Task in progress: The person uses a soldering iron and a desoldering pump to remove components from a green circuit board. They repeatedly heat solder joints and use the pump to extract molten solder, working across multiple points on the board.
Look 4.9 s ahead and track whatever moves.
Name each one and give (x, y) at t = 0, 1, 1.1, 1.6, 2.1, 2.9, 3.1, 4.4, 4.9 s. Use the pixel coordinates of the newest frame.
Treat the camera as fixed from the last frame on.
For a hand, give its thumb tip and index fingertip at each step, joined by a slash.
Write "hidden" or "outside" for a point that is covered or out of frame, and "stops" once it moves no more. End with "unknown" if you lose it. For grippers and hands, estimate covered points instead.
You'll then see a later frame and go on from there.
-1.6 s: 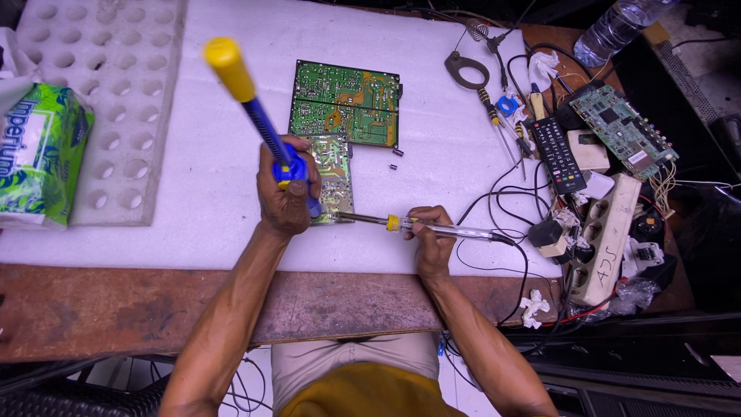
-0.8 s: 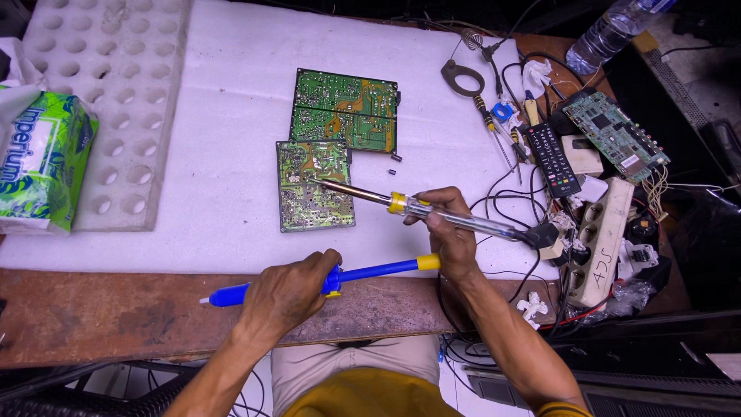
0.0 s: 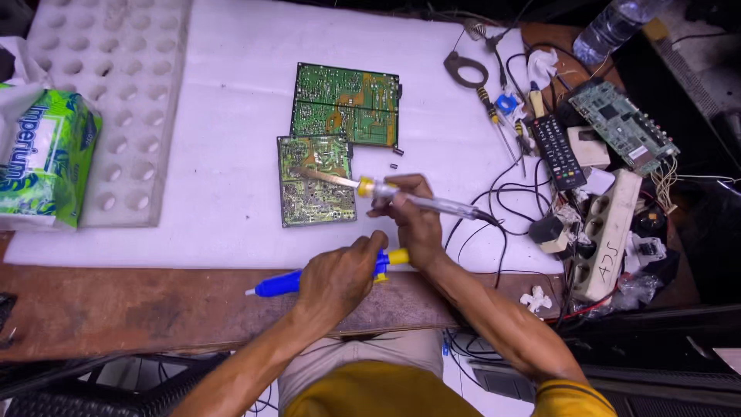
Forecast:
blue and yellow desoldering pump: (368, 268) (254, 145) (258, 144) (256, 140) (257, 140) (275, 141) (273, 140) (319, 252) (346, 296)
soldering iron with clear handle: (387, 192) (401, 233) (401, 232) (400, 232) (399, 233) (399, 235) (398, 234) (468, 201) (401, 239)
left hand: (364, 267)/(378, 244) (257, 148)/(256, 115) (262, 149)/(259, 115) (256, 143)/(258, 113) (258, 144)/(260, 112) (276, 146)/(279, 114) (275, 145)/(279, 114) (341, 266)/(332, 237) (334, 293)/(353, 281)
right hand: (398, 195)/(388, 180) (401, 233)/(400, 225) (402, 232)/(400, 225) (402, 232)/(400, 225) (399, 234)/(399, 226) (399, 235)/(399, 227) (399, 235)/(399, 227) (475, 211)/(480, 191) (410, 251)/(403, 230)

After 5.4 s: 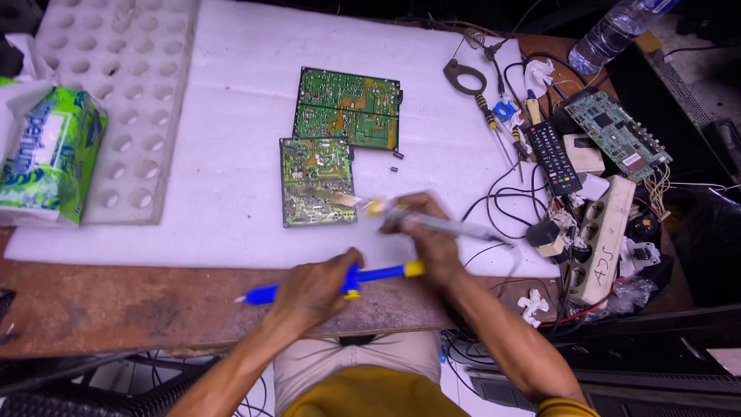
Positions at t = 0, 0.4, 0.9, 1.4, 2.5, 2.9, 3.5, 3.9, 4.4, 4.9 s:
blue and yellow desoldering pump: (347, 279) (237, 182) (277, 121) (266, 123) (273, 122) (272, 133) (264, 130) stops
soldering iron with clear handle: (396, 214) (401, 227) (396, 225) (398, 225) (395, 229) (391, 192) (390, 180) (391, 181) (391, 181) (395, 187)
left hand: (342, 304)/(356, 260) (257, 189)/(245, 158) (289, 123)/(290, 101) (276, 124)/(279, 101) (285, 127)/(286, 103) (286, 139)/(287, 112) (276, 136)/(276, 108) stops
right hand: (405, 219)/(395, 204) (401, 226)/(399, 219) (397, 224)/(394, 217) (400, 225)/(397, 218) (396, 231)/(395, 223) (388, 190)/(388, 187) (391, 177)/(387, 173) (393, 177)/(389, 173) (394, 177)/(390, 174) (398, 183)/(394, 180)

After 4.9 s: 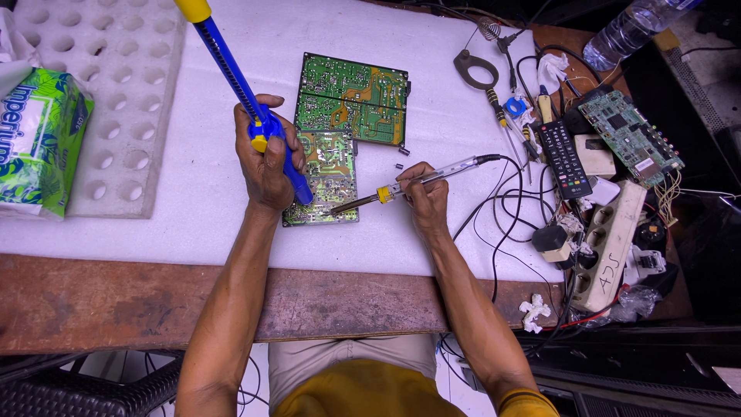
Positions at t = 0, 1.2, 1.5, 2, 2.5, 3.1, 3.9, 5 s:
blue and yellow desoldering pump: (264, 129) (268, 131) (267, 131) (267, 131) (270, 130) (286, 139) (248, 161) (274, 175)
soldering iron with clear handle: (401, 188) (401, 220) (401, 219) (402, 218) (400, 223) (400, 222) (426, 218) (422, 223)
left hand: (276, 137)/(276, 103) (281, 139)/(281, 105) (278, 138)/(278, 104) (281, 138)/(279, 105) (280, 141)/(280, 104) (288, 153)/(296, 110) (279, 174)/(258, 130) (306, 197)/(280, 169)
right hand: (404, 183)/(399, 180) (402, 219)/(405, 211) (403, 218)/(406, 210) (403, 216)/(404, 208) (400, 222)/(404, 214) (401, 222)/(405, 214) (432, 215)/(432, 212) (428, 220)/(428, 216)

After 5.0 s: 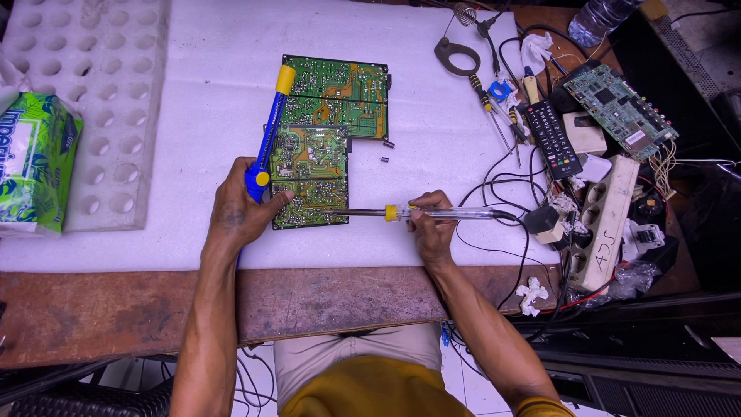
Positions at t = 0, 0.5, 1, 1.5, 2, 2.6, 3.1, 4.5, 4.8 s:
blue and yellow desoldering pump: (257, 177) (257, 176) (255, 184) (313, 243) (329, 261) (314, 250) (215, 134) (245, 134) (253, 131)
soldering iron with clear handle: (409, 213) (397, 220) (420, 195) (397, 168) (360, 186) (440, 145) (403, 210) (408, 221) (400, 220)
left hand: (291, 196)/(263, 171) (292, 196)/(263, 170) (279, 202)/(258, 178) (300, 245)/(322, 220) (323, 255)/(345, 241) (333, 275)/(327, 236) (207, 146)/(217, 104) (247, 145)/(244, 104) (253, 141)/(254, 103)
right hand: (414, 210)/(415, 207) (398, 219)/(401, 215) (428, 193)/(428, 184) (423, 175)/(402, 153) (377, 201)/(365, 173) (458, 151)/(448, 131) (408, 211)/(405, 201) (420, 217)/(413, 214) (407, 219)/(401, 213)

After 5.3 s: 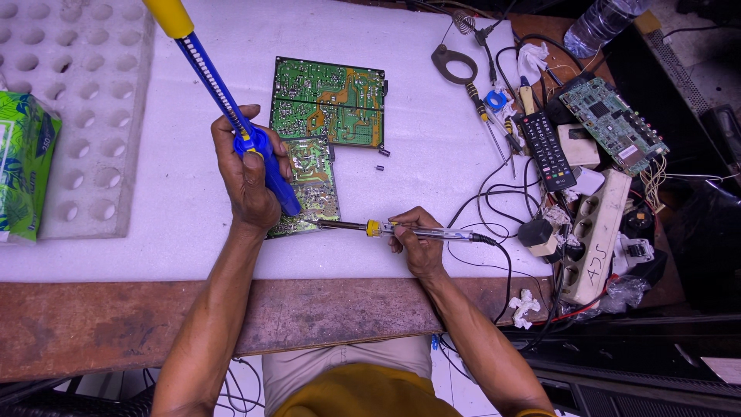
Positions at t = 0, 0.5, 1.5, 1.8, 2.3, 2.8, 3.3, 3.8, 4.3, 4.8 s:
blue and yellow desoldering pump: (251, 142) (246, 141) (246, 141) (245, 141) (248, 141) (244, 140) (242, 139) (253, 144) (257, 189) (320, 282)
soldering iron with clear handle: (391, 229) (391, 229) (390, 229) (390, 228) (391, 227) (392, 226) (392, 225) (392, 227) (416, 222) (418, 216)
left hand: (250, 154)/(253, 111) (245, 152)/(248, 110) (243, 152)/(248, 111) (241, 152)/(247, 112) (243, 151)/(248, 111) (239, 150)/(245, 110) (233, 151)/(242, 109) (244, 154)/(254, 114) (266, 217)/(257, 160) (313, 294)/(328, 266)
right hand: (397, 228)/(392, 223) (398, 227)/(391, 222) (396, 227)/(391, 222) (396, 226)/(391, 222) (397, 226)/(392, 221) (398, 224)/(392, 220) (398, 223)/(392, 219) (397, 223)/(392, 220) (429, 219)/(422, 216) (440, 232)/(428, 204)

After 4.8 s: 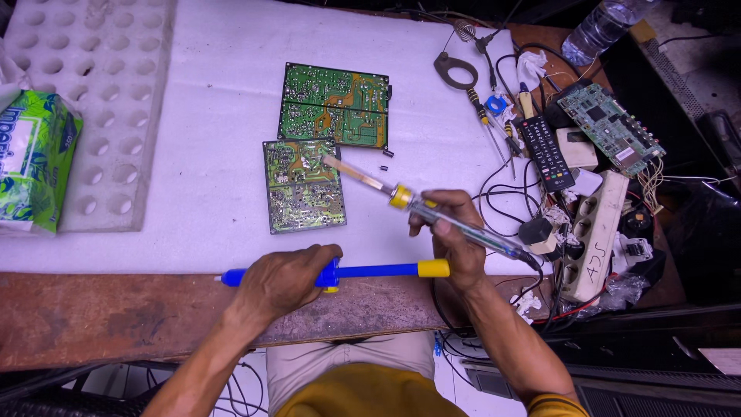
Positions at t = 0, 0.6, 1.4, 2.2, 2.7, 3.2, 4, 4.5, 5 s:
blue and yellow desoldering pump: (325, 273) (361, 292) (229, 151) (261, 143) (259, 143) (259, 142) (285, 140) (288, 137) (279, 164)
soldering iron with clear handle: (419, 207) (373, 234) (400, 226) (395, 228) (395, 229) (396, 228) (395, 229) (394, 229) (419, 230)
left hand: (318, 284)/(333, 258) (354, 284)/(375, 279) (228, 161)/(239, 123) (265, 149)/(269, 117) (261, 149)/(266, 116) (262, 148)/(266, 116) (291, 144)/(295, 115) (293, 141)/(298, 113) (290, 188)/(286, 142)
right hand: (440, 222)/(429, 196) (380, 255)/(375, 226) (402, 227)/(401, 218) (397, 229)/(393, 220) (396, 229)/(393, 222) (396, 229)/(393, 221) (396, 229)/(393, 222) (395, 229)/(393, 222) (425, 228)/(420, 223)

